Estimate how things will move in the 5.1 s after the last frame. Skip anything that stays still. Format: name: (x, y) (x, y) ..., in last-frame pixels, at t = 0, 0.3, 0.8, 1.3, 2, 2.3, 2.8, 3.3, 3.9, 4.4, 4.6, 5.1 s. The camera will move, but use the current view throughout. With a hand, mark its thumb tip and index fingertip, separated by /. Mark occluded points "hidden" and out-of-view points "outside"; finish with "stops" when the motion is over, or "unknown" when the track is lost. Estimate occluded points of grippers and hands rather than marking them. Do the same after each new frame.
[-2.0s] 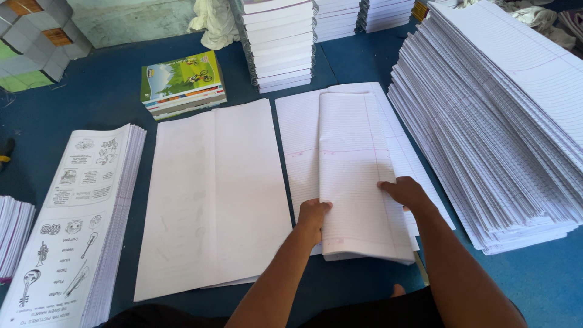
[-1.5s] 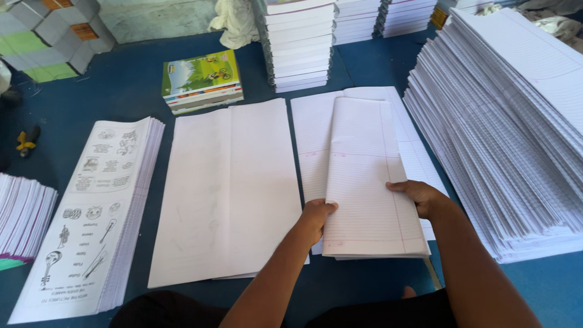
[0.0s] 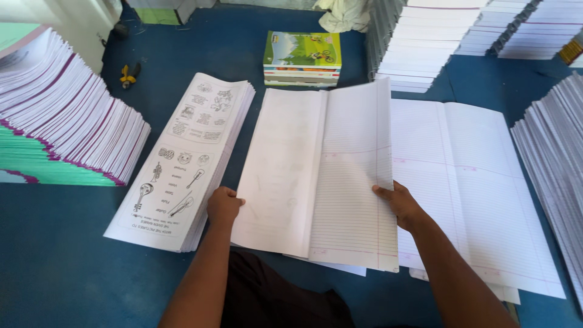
folded bundle of lined paper: (355, 175) (353, 180) (353, 180) (352, 181) (351, 180) (350, 178) (352, 179) (359, 178) (373, 186) hidden hidden hidden
white sheet printed with instrument pictures: (284, 171) (282, 172) (284, 172) (283, 173) (283, 172) (283, 171) (294, 164) (317, 166) (339, 171) (349, 177) (351, 176) (354, 175)
left hand: (244, 201)/(234, 196) (241, 199)/(234, 198) (240, 201)/(232, 200) (239, 204)/(230, 202) (241, 190)/(238, 188) (245, 189)/(245, 191) (271, 171)/(270, 182) (313, 178)/(317, 186) (347, 190)/(348, 207) (321, 189)/(318, 189) (315, 194)/(306, 187) (320, 191)/(322, 194)

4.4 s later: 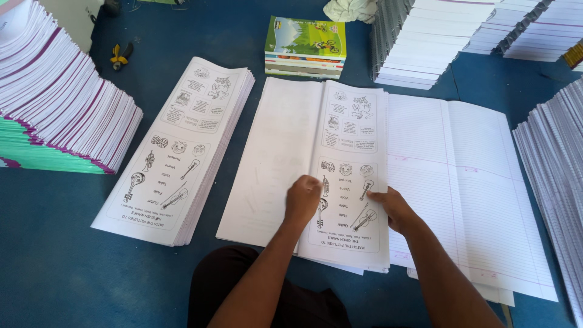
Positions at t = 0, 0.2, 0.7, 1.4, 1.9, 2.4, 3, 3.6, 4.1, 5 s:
white sheet printed with instrument pictures: (349, 173) (350, 173) (354, 171) (351, 165) (354, 172) (360, 169) (389, 96) (400, 88) stops
left hand: (320, 185)/(316, 184) (312, 189)/(303, 181) (318, 186)/(320, 189) (319, 178)/(327, 182) (324, 198)/(323, 200) (322, 185)/(325, 184) (342, 105)/(345, 98) (347, 121)/(349, 114) (350, 127)/(350, 121) (341, 147)/(344, 143)
right hand: (369, 192)/(369, 190) (369, 192)/(369, 191) (376, 186)/(372, 192) (389, 168)/(380, 182) (374, 185)/(373, 188) (380, 182)/(378, 172) (409, 147)/(410, 134) (426, 120)/(431, 106) (421, 123)/(425, 108) (412, 150)/(409, 139)

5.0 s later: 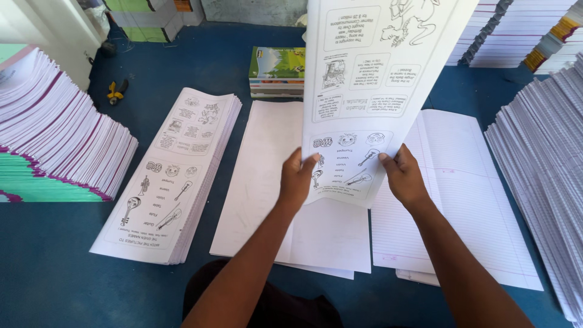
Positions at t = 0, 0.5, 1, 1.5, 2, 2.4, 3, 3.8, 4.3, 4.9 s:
white sheet printed with instrument pictures: (363, 102) (333, 106) (238, 118) (179, 152) (178, 170) stops
large lined paper sheet: (446, 191) (446, 191) (446, 191) (446, 191) (446, 191) (446, 191) (446, 191) (446, 191) (446, 191) (435, 187)
left hand: (318, 155)/(321, 152) (291, 148)/(292, 145) (193, 140)/(195, 140) (136, 171)/(137, 170) (143, 185)/(138, 188) (143, 186)/(126, 178) (144, 184)/(135, 165) (320, 210)/(316, 197) (338, 233)/(334, 220) (337, 229)/(334, 219)
right hand: (381, 154)/(379, 145) (356, 148)/(356, 147) (256, 144)/(255, 144) (190, 170)/(194, 172) (187, 183)/(194, 185) (190, 184)/(208, 175) (200, 176)/(217, 168) (344, 196)/(347, 189) (388, 258)/(392, 242) (393, 255)/(393, 250)

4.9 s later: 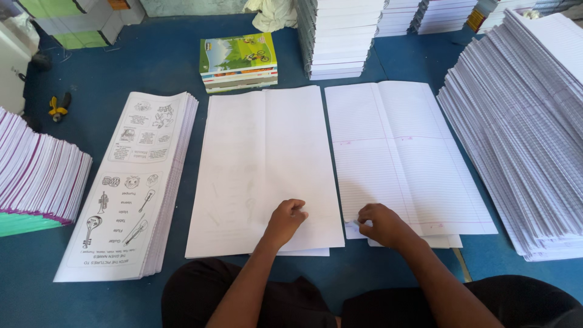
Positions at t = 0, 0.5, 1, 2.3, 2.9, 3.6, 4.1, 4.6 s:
large lined paper sheet: (401, 155) (396, 155) (391, 159) (389, 165) (389, 164) (381, 164) (345, 162) (366, 167)
folded bundle of lined paper: (560, 50) (560, 50) (560, 50) outside outside (546, 91) (490, 136) (447, 153)
left hand: (306, 214)/(303, 204) (314, 209)/(314, 204) (345, 197)/(338, 210) (348, 206)/(344, 214) (349, 205)/(345, 213) (352, 190)/(348, 181) (330, 188)/(324, 166) (328, 188)/(324, 168)
right hand: (362, 229)/(361, 224) (361, 216)/(374, 218) (357, 220)/(363, 214) outside outside (510, 78)/(523, 57) (452, 144)/(454, 138) (441, 160)/(456, 157)

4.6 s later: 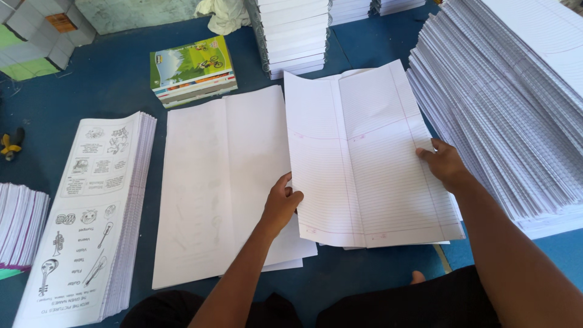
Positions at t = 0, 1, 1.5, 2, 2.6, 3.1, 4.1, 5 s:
large lined paper sheet: (351, 159) (368, 148) (379, 164) (386, 160) (383, 161) (383, 160) (378, 153) (277, 171)
folded bundle of lined paper: (396, 159) (412, 163) (425, 174) hidden hidden hidden hidden hidden
white sheet printed with instrument pictures: (230, 182) (230, 182) (230, 182) (230, 182) (230, 182) (230, 182) (230, 182) (209, 190)
left hand: (299, 195)/(295, 174) (391, 185)/(381, 164) (414, 197)/(402, 179) (387, 198)/(386, 192) (351, 203)/(351, 202) (360, 209)/(359, 205) (297, 206)/(298, 206) (179, 229)/(167, 228)
right hand: (417, 150)/(434, 144) (423, 144)/(419, 154) (429, 134)/(424, 152) (409, 172)/(417, 163) (405, 173)/(415, 164) (400, 173)/(416, 163) (402, 161)/(406, 151) (299, 187)/(302, 181)

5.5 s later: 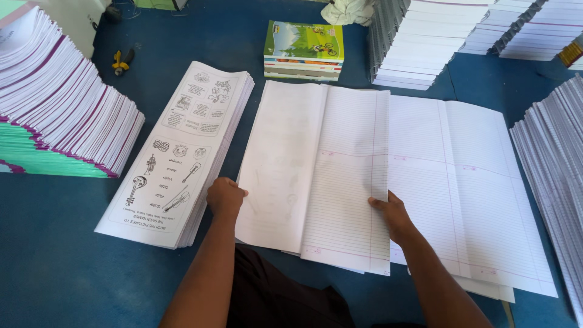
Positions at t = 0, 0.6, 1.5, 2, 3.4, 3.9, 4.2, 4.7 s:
large lined paper sheet: (351, 178) (349, 178) (348, 179) (349, 179) (353, 173) (366, 178) (373, 179) hidden
white sheet printed with instrument pictures: (281, 167) (279, 166) (282, 166) (283, 166) (306, 159) (335, 162) (348, 164) (353, 172)
left hand: (246, 193)/(236, 189) (244, 193)/(234, 190) (243, 191)/(233, 187) (239, 184)/(233, 185) (298, 173)/(299, 183) (334, 186)/(328, 195) (346, 195)/(338, 203) (343, 193)/(342, 200)
right hand: (370, 199)/(373, 194) (368, 199)/(372, 194) (369, 199)/(371, 194) (368, 199)/(372, 195) (370, 192)/(376, 188) (370, 195)/(374, 191) (370, 194)/(372, 192) (390, 178)/(373, 187)

